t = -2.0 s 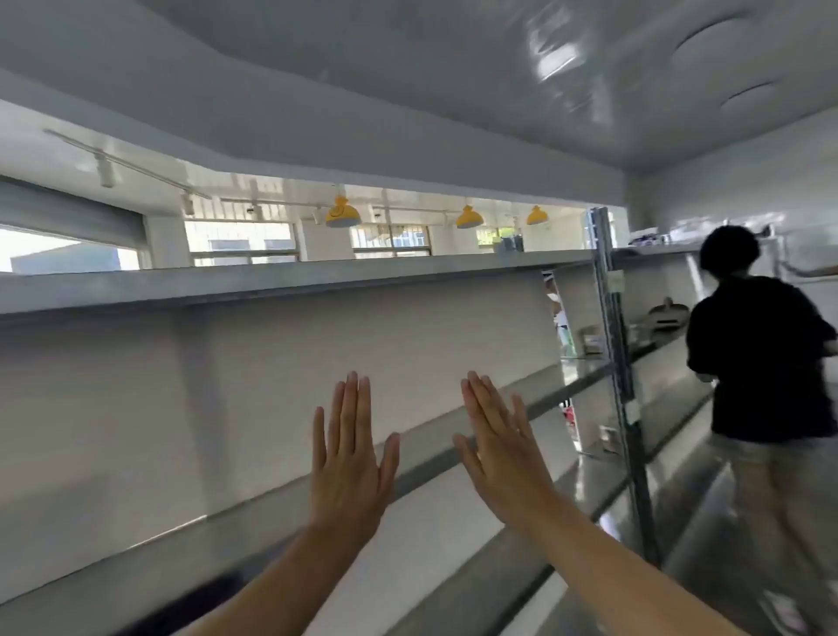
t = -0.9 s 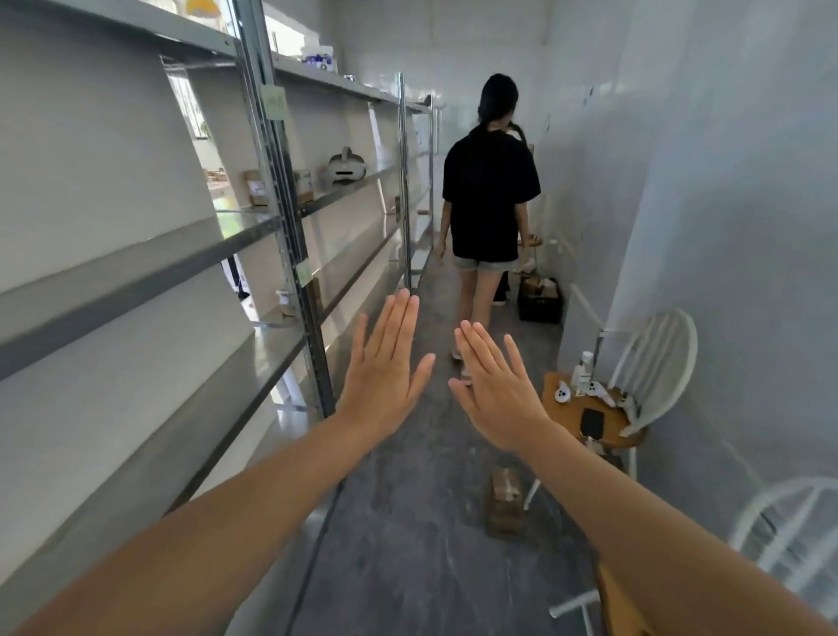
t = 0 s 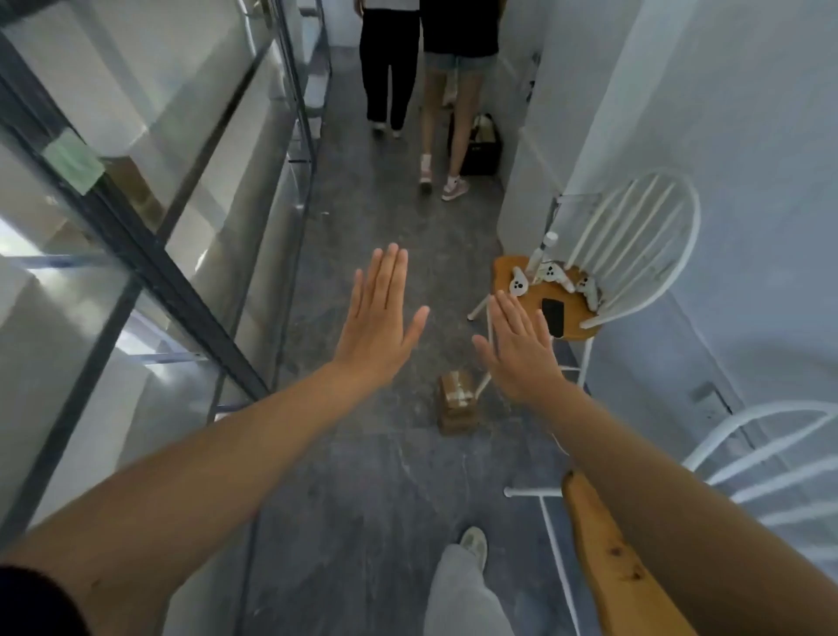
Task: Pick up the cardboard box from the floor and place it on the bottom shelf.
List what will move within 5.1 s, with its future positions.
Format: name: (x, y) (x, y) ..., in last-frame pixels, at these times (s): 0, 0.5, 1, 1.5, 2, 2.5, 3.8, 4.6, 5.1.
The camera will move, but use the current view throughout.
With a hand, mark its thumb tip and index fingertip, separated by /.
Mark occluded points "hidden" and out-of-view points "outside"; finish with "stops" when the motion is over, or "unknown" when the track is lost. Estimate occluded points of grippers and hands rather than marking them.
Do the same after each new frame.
small taped cardboard box with red print and green note: (457, 391) (457, 391) (457, 391) (457, 391) (456, 389) (455, 377) (369, 170) (258, 209) (63, 443)
left hand: (423, 304)/(396, 253) (465, 249)/(441, 219) (429, 254)/(415, 240) (443, 324)/(431, 316) (442, 375)/(434, 376) (436, 369)/(442, 379) (323, 161)/(336, 167) (212, 225)/(205, 213) outside
right hand: (478, 331)/(496, 293) (506, 269)/(514, 251) (473, 276)/(478, 269) (476, 328)/(480, 340) (469, 372)/(472, 376) (465, 359)/(461, 366) (390, 147)/(378, 163) (266, 171)/(242, 171) (43, 370)/outside

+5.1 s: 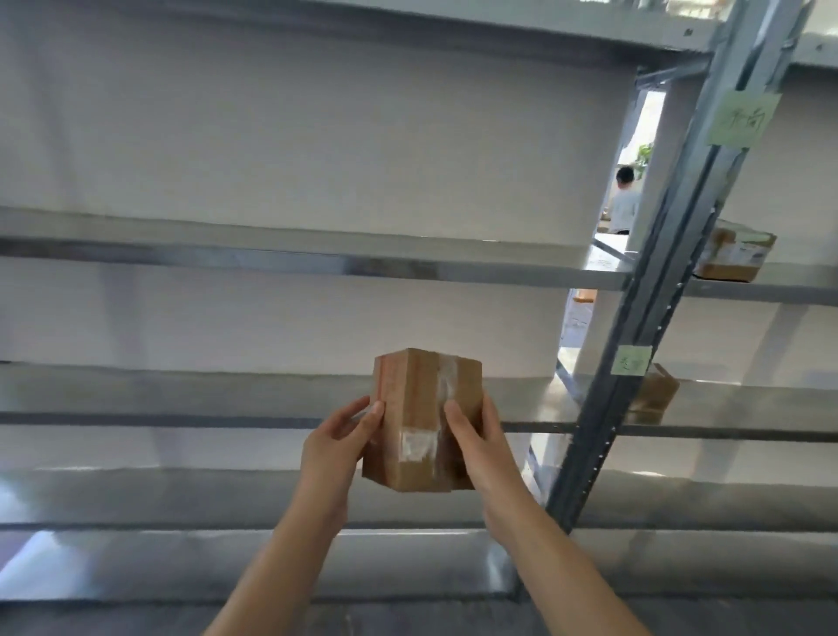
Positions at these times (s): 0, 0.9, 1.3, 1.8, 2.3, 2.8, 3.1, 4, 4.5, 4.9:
small taped cardboard box with red print and green note: (423, 420) (48, 401) (28, 404) (38, 428) (4, 400) (16, 394) (24, 395) (17, 400) (19, 372) outside
left hand: (382, 410)/(378, 401) outside outside outside outside outside outside outside outside outside
right hand: (445, 398)/(463, 381) (103, 361)/(127, 328) (70, 362)/(88, 339) (93, 385)/(73, 383) (53, 383)/(61, 343) (69, 388)/(64, 364) (64, 382)/(69, 373) (32, 402)/(76, 374) (62, 367)/(66, 353) (66, 344)/(48, 342)

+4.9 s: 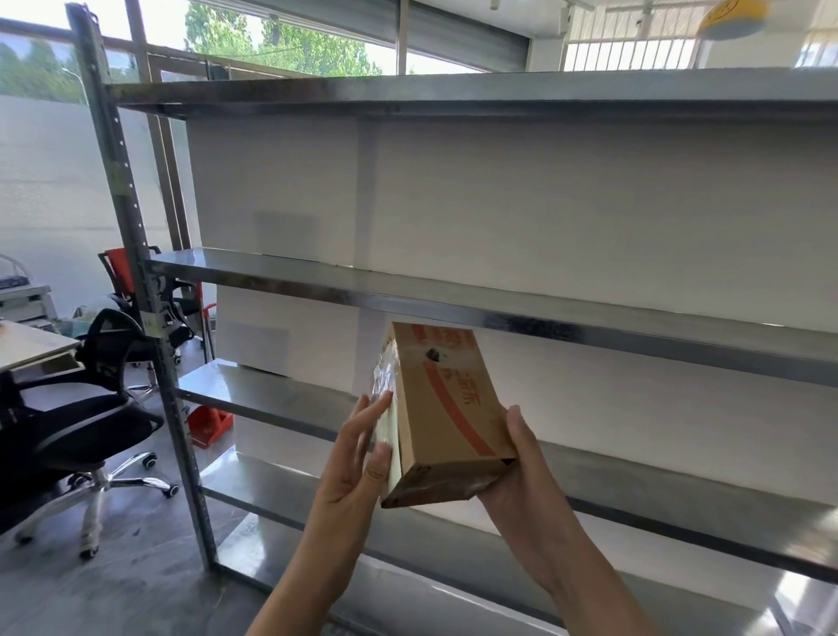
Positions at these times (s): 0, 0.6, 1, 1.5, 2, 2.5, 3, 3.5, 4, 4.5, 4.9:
small taped cardboard box with red print and green note: (440, 414) (426, 412) (433, 427) (419, 437) (422, 414) (402, 392) (412, 392) (367, 368) (332, 364) (228, 364) (125, 358)
left hand: (386, 445)/(394, 396) (413, 442)/(382, 379) (427, 541)/(401, 383) (406, 530)/(379, 390) (368, 445)/(338, 381) (327, 412)/(329, 370) (339, 408)/(354, 388) (313, 383)/(327, 369) (282, 383)/(292, 365) (174, 384)/(178, 369) (62, 379)/(67, 367)
right hand: (506, 411)/(460, 399) (489, 417)/(446, 406) (478, 453)/(457, 412) (456, 476)/(479, 397) (505, 423)/(485, 430) (469, 404)/(463, 369) (485, 383)/(468, 367) (418, 355)/(398, 342) (376, 348)/(352, 336) (275, 342)/(255, 336) (178, 331)/(160, 333)

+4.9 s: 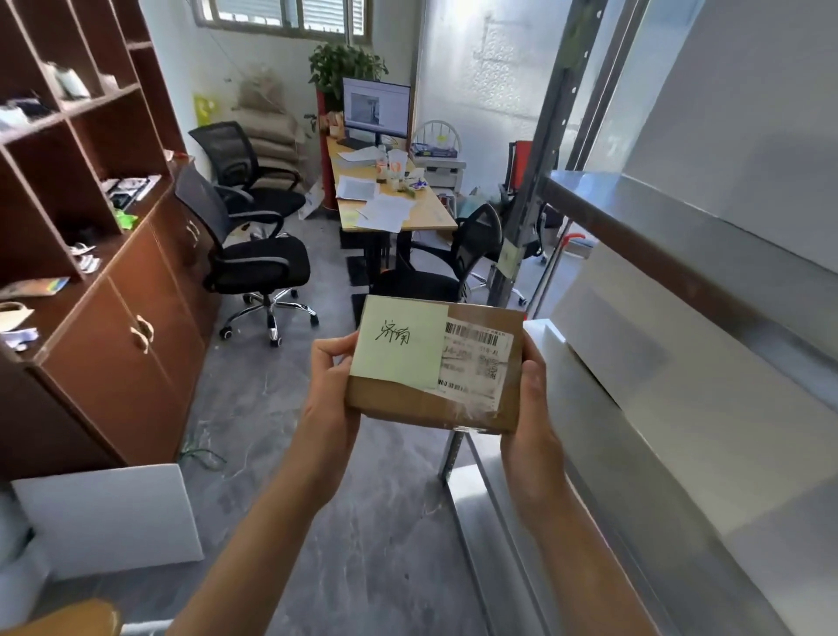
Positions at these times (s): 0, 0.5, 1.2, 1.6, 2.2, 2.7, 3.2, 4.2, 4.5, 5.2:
small taped cardboard box with red print and green note: (436, 363) (449, 290) (455, 258) (442, 239) (460, 280) (470, 305) (473, 307) (529, 344) (546, 348) (555, 351)
left hand: (358, 357)/(370, 344) (391, 279)/(403, 269) (413, 245)/(423, 238) (407, 221)/(417, 220) (436, 251)/(452, 249) (451, 274)/(466, 275) (454, 271)/(473, 281) (510, 315)/(528, 314) (524, 321)/(541, 319) (537, 319)/(555, 318)
right hand: (527, 362)/(501, 333) (517, 282)/(499, 269) (508, 252)/(496, 243) (475, 227)/(475, 238) (487, 290)/(498, 284) (487, 315)/(504, 312) (492, 316)/(508, 314) (521, 350)/(567, 361) (541, 349)/(584, 363) (554, 350)/(587, 370)

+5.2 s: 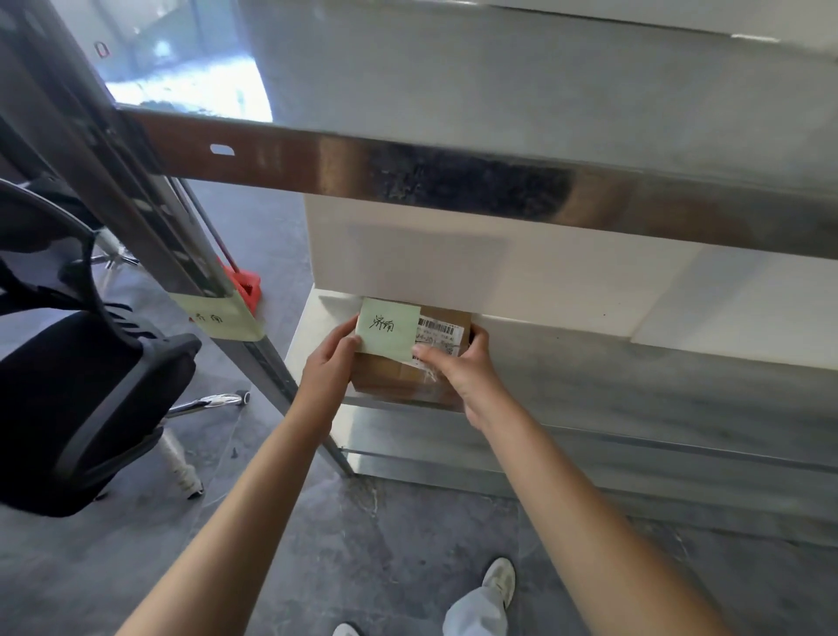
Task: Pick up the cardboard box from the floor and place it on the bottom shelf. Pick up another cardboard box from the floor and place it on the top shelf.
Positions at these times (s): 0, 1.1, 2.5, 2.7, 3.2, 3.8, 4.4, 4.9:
small taped cardboard box with red print and green note: (411, 349) (411, 351) (457, 366) (457, 366) hidden hidden hidden hidden
left hand: (355, 340)/(373, 315) (360, 339)/(351, 317) outside outside unknown
right hand: (415, 353)/(453, 328) (454, 341)/(479, 320) unknown

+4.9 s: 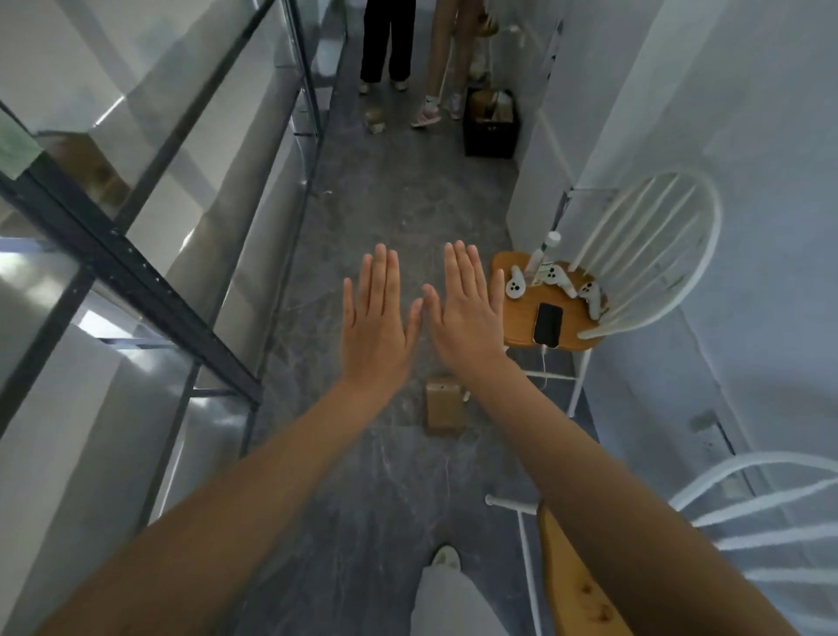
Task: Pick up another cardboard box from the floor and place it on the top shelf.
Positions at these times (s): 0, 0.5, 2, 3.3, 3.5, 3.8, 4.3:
plain flat cardboard box with a small hole: (444, 405) (444, 405) (444, 405) (432, 355) (421, 338) (402, 331) (348, 282)
left hand: (416, 299)/(386, 256) (431, 252)/(406, 223) (416, 354)/(404, 343) (407, 351)/(412, 359) (393, 333)/(400, 342) (370, 330)/(374, 338) (302, 291)/(310, 305)
right hand: (434, 284)/(456, 245) (450, 254)/(463, 230) (452, 369)/(457, 359) (442, 338)/(449, 343) (429, 320)/(437, 324) (410, 301)/(413, 307) (363, 242)/(360, 250)

